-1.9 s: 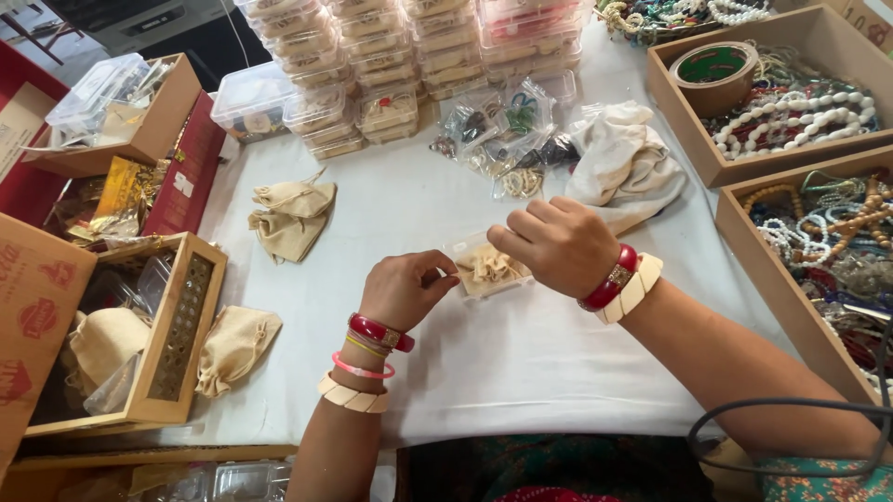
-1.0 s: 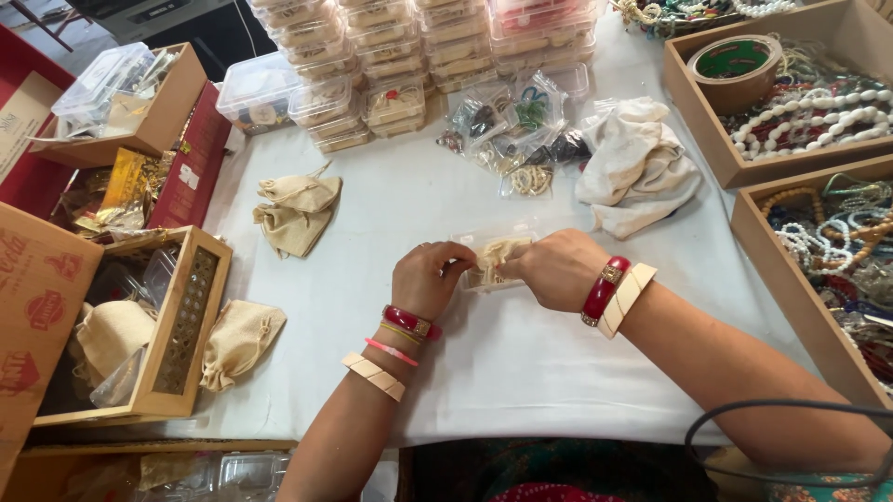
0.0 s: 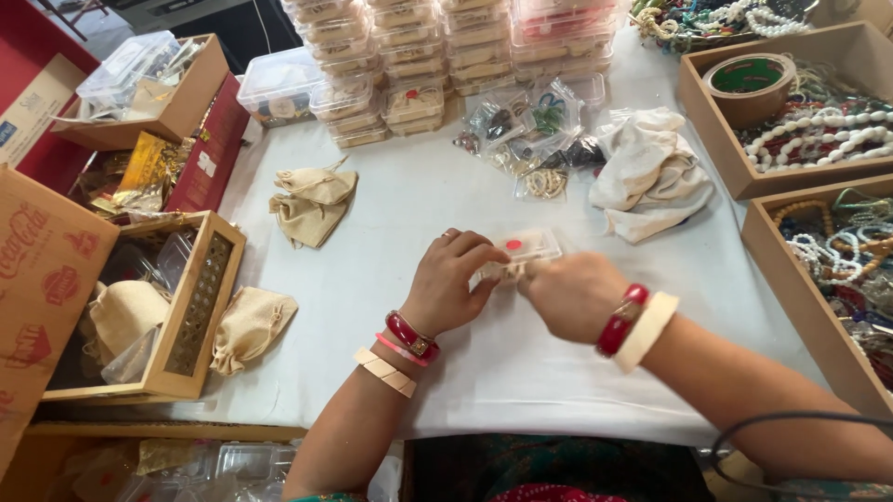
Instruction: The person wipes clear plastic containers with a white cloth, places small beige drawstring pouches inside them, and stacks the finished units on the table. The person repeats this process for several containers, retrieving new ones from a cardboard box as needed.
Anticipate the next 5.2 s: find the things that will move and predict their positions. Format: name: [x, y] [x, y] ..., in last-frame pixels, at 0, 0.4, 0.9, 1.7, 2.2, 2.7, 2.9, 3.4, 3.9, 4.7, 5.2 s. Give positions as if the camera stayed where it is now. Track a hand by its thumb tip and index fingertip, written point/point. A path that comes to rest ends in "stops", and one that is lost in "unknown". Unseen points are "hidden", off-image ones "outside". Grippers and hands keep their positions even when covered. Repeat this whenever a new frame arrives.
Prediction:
clear plastic container with red sticker: [519, 257] [516, 262] [519, 259] [500, 249] [414, 110] [399, 104] [410, 101] [407, 94] stops
beige drawstring pouch: [511, 273] [518, 265] [521, 263] [499, 251] [414, 112] [399, 106] [411, 104] [407, 96] stops
clear plastic container: hidden hidden hidden hidden hidden hidden hidden hidden [600, 68] [467, 258] [488, 254]
left hand: [494, 278]/[502, 262] [498, 303]/[503, 284] [502, 288]/[497, 270] [371, 211]/[347, 208] [379, 230]/[362, 216] [380, 230]/[369, 216] [385, 228]/[373, 218] [402, 231]/[381, 222] [412, 230]/[396, 219] [466, 276]/[459, 239] [471, 263]/[469, 243]
right hand: [543, 291]/[544, 284] [540, 278]/[539, 267] [545, 285]/[528, 252] [505, 285]/[474, 219] [416, 137]/[399, 103] [401, 125]/[384, 99] [419, 112]/[404, 81] [558, 74]/[561, 74] [587, 57]/[607, 60] [529, 230]/[531, 213] [524, 255]/[508, 243]

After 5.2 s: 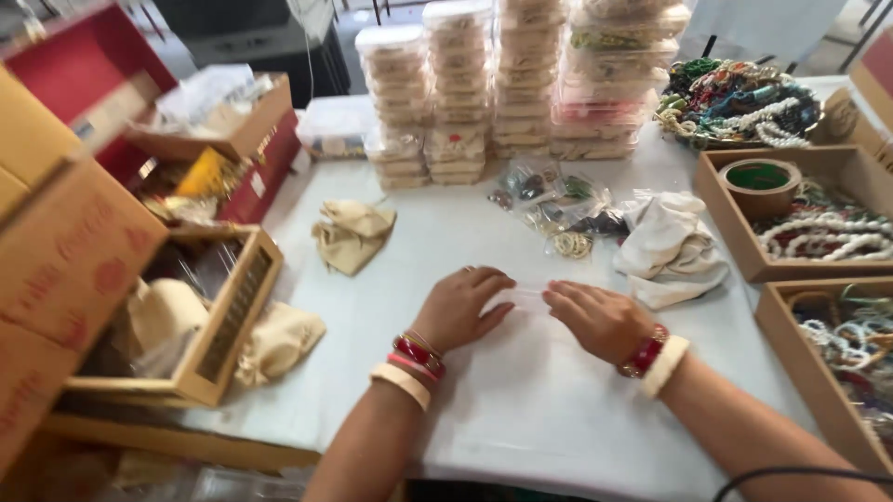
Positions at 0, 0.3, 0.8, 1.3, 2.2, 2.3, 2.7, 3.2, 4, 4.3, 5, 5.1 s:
clear plastic container: [527, 298] [534, 305] [535, 309] [525, 312] [525, 322] [524, 323] [533, 324] [541, 319] [538, 311] [547, 305] stops
white cloth: [667, 247] [667, 247] [667, 247] [667, 247] [667, 247] [667, 247] [667, 247] [667, 247] [657, 253] [544, 325] [575, 324] [573, 323]
left hand: [510, 305]/[510, 285] [517, 302]/[510, 298] [522, 309]/[512, 300] [514, 327]/[509, 292] [507, 319]/[503, 307] [504, 325]/[505, 311] [512, 324]/[517, 305] [525, 353]/[502, 263] [523, 354]/[520, 283] [537, 362]/[535, 291] [527, 359]/[533, 291] [527, 359]/[531, 293]
right hand: [560, 304]/[548, 290] [568, 307]/[562, 302] [565, 306]/[562, 304] [551, 323]/[552, 318] [548, 322]/[551, 316] [545, 325]/[552, 319] [550, 330]/[556, 322] [580, 288]/[585, 289] [675, 243]/[684, 238] [546, 333]/[541, 316] [526, 366]/[522, 338] [529, 378]/[517, 347]

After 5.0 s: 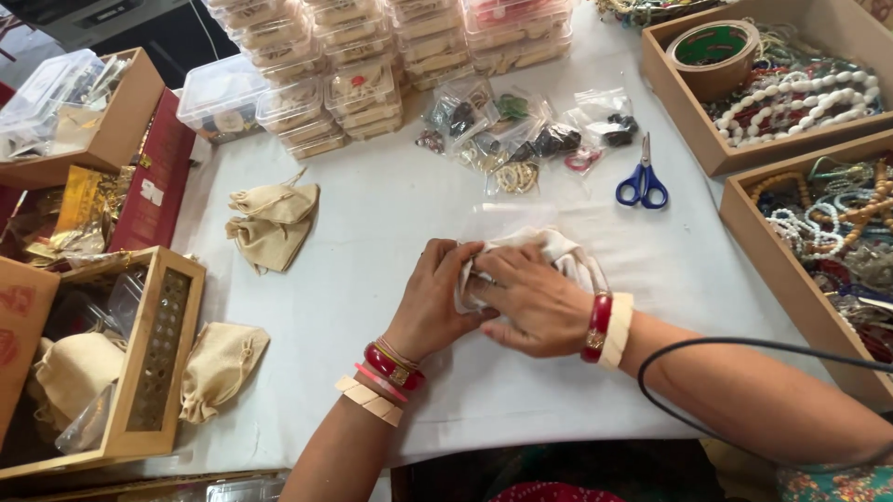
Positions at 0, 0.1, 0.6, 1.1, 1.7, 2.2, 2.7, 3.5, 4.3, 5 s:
clear plastic container: [505, 248] [502, 250] [496, 249] [470, 277] [491, 264] [482, 249] [505, 295] [469, 256] [476, 278] [499, 266]
white cloth: [537, 261] [534, 263] [555, 262] [500, 256] [538, 240] [498, 283] [505, 251] [488, 296] [643, 230] [643, 230]
left hand: [489, 316]/[479, 242] [489, 315]/[477, 245] [477, 290]/[462, 266] [398, 240]/[469, 251] [476, 277]/[456, 233] [447, 251]/[475, 227] [474, 275]/[522, 293] [414, 249]/[465, 232] [427, 251]/[476, 262] [421, 250]/[418, 229]
right hand: [485, 327]/[477, 296] [489, 342]/[472, 309] [559, 207]/[541, 227] [456, 324]/[449, 289] [541, 206]/[539, 185] [505, 281]/[505, 265] [515, 229]/[507, 201] [502, 287]/[490, 279] [566, 247]/[570, 187] [526, 228]/[525, 248]

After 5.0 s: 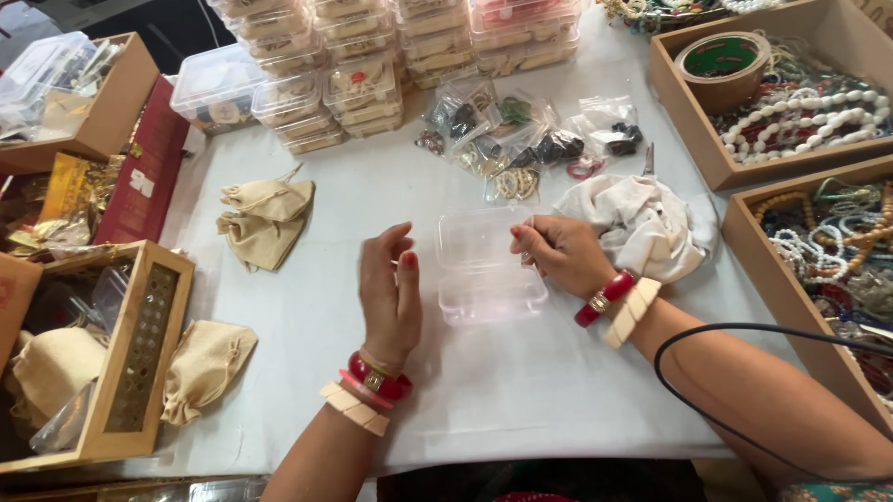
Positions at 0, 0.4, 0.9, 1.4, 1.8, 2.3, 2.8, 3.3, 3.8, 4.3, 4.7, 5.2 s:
clear plastic container: [490, 268] [496, 281] [470, 269] [463, 291] [447, 300] [462, 298] [462, 298] [462, 281] [460, 279] [464, 280] [458, 283] [454, 281]
beige drawstring pouch: [258, 238] [258, 238] [258, 238] [258, 238] [255, 245] [392, 238] [479, 284] [472, 296] [469, 299] [474, 294] [477, 296] [466, 294]
left hand: [409, 251]/[408, 229] [497, 333]/[475, 250] [486, 340]/[440, 230] [429, 283]/[411, 219] [285, 252]/[272, 245] [365, 253]/[334, 222] [474, 282]/[471, 248] [444, 290]/[455, 281] [467, 304]/[456, 291] [474, 313]/[460, 268] [478, 314]/[460, 251] [479, 311]/[451, 237]
right hand: [519, 230]/[517, 250] [506, 252]/[515, 208] [496, 314]/[508, 298] [480, 340]/[473, 328] [467, 330]/[459, 310] [494, 289]/[491, 237] [507, 273]/[490, 248] [523, 274]/[487, 283] [491, 307]/[490, 290] [523, 293]/[498, 263] [540, 238]/[530, 222] [491, 299]/[479, 263]

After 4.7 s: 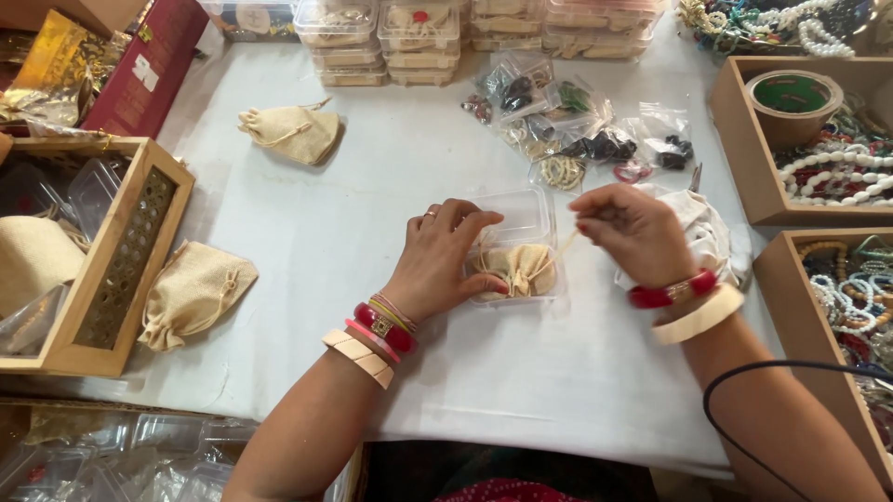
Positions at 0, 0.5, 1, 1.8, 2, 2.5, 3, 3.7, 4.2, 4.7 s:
clear plastic container: [512, 252] [511, 250] [509, 250] [515, 250] [521, 251] [530, 254] [534, 278] [517, 281] [493, 270] [397, 24]
beige drawstring pouch: [518, 271] [510, 266] [504, 267] [512, 270] [518, 269] [523, 269] [527, 276] [515, 276] [494, 268] [400, 26]
left hand: [503, 290]/[497, 220] [505, 287]/[493, 204] [480, 248]/[479, 241] [508, 275]/[516, 233] [509, 280]/[517, 229] [503, 276]/[476, 174] [481, 314]/[503, 275] [483, 313]/[471, 289] [433, 191]/[430, 194] [448, 210]/[440, 203]
right hand: [583, 225]/[577, 206] [524, 277]/[518, 238] [519, 282]/[512, 257] [521, 289]/[518, 251] [521, 288]/[534, 213] [529, 287]/[556, 177] [563, 331]/[536, 283] [546, 321]/[539, 283] [523, 307]/[514, 240] [430, 60]/outside

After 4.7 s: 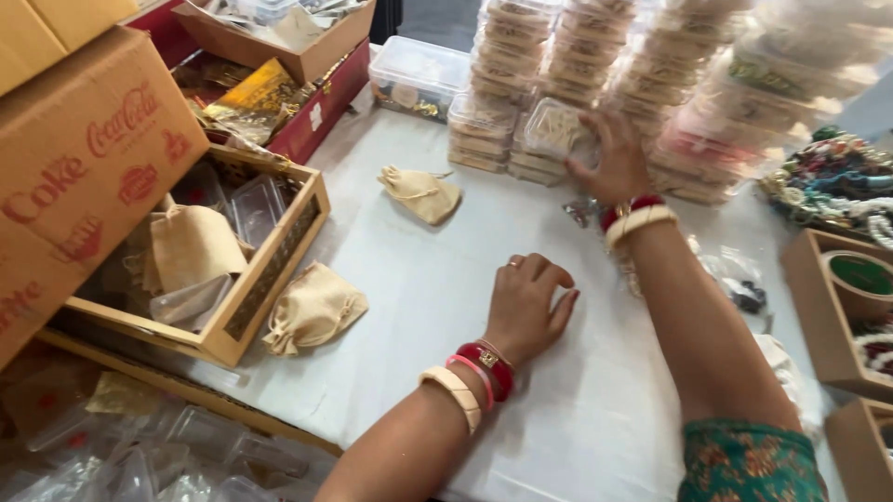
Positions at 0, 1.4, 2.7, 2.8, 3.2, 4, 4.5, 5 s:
clear plastic container: [558, 130] [546, 119] [538, 114] [538, 115] [539, 115] [566, 120] hidden hidden
beige drawstring pouch: [557, 131] [544, 121] [537, 117] [537, 118] [538, 119] [566, 123] hidden hidden
left hand: [569, 292]/[563, 284] [574, 301]/[568, 296] [568, 300]/[563, 293] [567, 300]/[562, 292] [565, 299]/[560, 290] [547, 274]/[544, 269] [302, 299]/[292, 302] outside/[247, 486]
right hand: [566, 161]/[582, 117] [551, 153]/[567, 116] [556, 143]/[557, 98] [553, 137]/[549, 103] [566, 134]/[553, 115] [606, 350]/[623, 299] [559, 390]/[554, 354] [569, 376]/[564, 334]

